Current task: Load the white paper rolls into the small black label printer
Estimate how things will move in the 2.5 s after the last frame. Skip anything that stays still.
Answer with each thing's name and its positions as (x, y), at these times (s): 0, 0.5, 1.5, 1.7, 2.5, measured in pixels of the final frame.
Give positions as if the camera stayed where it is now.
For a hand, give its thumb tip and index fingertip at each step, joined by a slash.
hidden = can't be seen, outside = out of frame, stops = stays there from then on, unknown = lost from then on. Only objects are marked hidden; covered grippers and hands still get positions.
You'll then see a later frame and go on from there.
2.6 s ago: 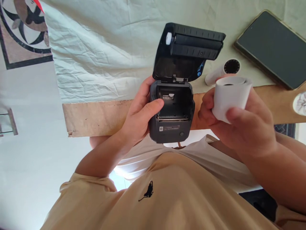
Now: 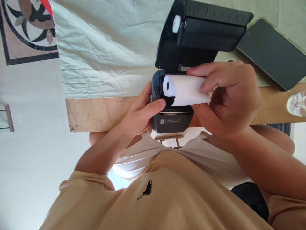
small black label printer: (172, 102) (171, 101) (171, 99) (172, 90) (174, 97)
white paper roll with narrow core: (185, 89) (187, 89) (178, 94) (175, 108) (175, 119)
left hand: (168, 96)/(166, 83) (165, 95)/(168, 83) (162, 91)/(169, 82) (163, 103)/(164, 77) (171, 120)/(156, 66)
right hand: (191, 96)/(197, 93) (195, 99)/(200, 94) (189, 96)/(189, 96) (181, 114)/(183, 115) unknown

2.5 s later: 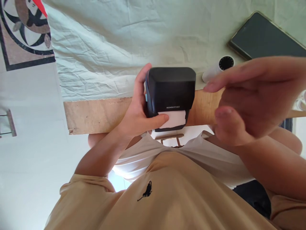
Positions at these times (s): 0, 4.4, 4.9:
small black label printer: (170, 96) (171, 87) (170, 86)
white paper roll with narrow core: (172, 118) (250, 59) (250, 59)
white paper roll with wide black core: (219, 69) (211, 101) (174, 93)
left hand: (168, 119)/(151, 65) (157, 84)/(165, 84) unknown

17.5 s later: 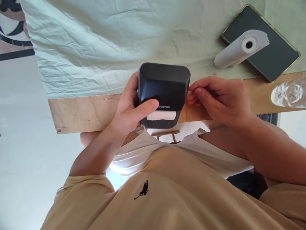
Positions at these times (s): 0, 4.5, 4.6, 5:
small black label printer: (164, 94) (165, 85) (163, 84) (158, 85)
white paper roll with wide black core: (162, 116) (207, 84) (240, 58) (204, 74)
left hand: (159, 100)/(153, 74) (150, 79)/(159, 84) (147, 77)/(158, 82) (144, 80)/(155, 80)
right hand: (194, 89)/(186, 93) (207, 87)/(199, 65) (223, 69)/(207, 61) (184, 86)/(193, 71)

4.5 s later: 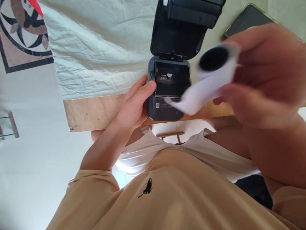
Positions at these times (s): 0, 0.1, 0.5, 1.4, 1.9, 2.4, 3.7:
small black label printer: (169, 83) (167, 82) (163, 83) (166, 81) (166, 81) (165, 87) (166, 79)
white paper roll with narrow core: hidden hidden (246, 44) (242, 50) (244, 44) (175, 75) (167, 93)
white paper roll with wide black core: (209, 78) (241, 52) (207, 71) (197, 71) stops
left hand: (155, 77)/(164, 82) (153, 76)/(163, 80) (150, 78)/(160, 78) (151, 74)/(163, 76) (152, 75)/(162, 77) (159, 92)/(160, 83) (165, 108)/(149, 60)
right hand: (210, 82)/(202, 62) (225, 64)/(209, 59) (188, 84)/(196, 69) (230, 65)/(242, 36) (223, 63)/(236, 23) (173, 71)/(175, 75) (213, 77)/(219, 17)

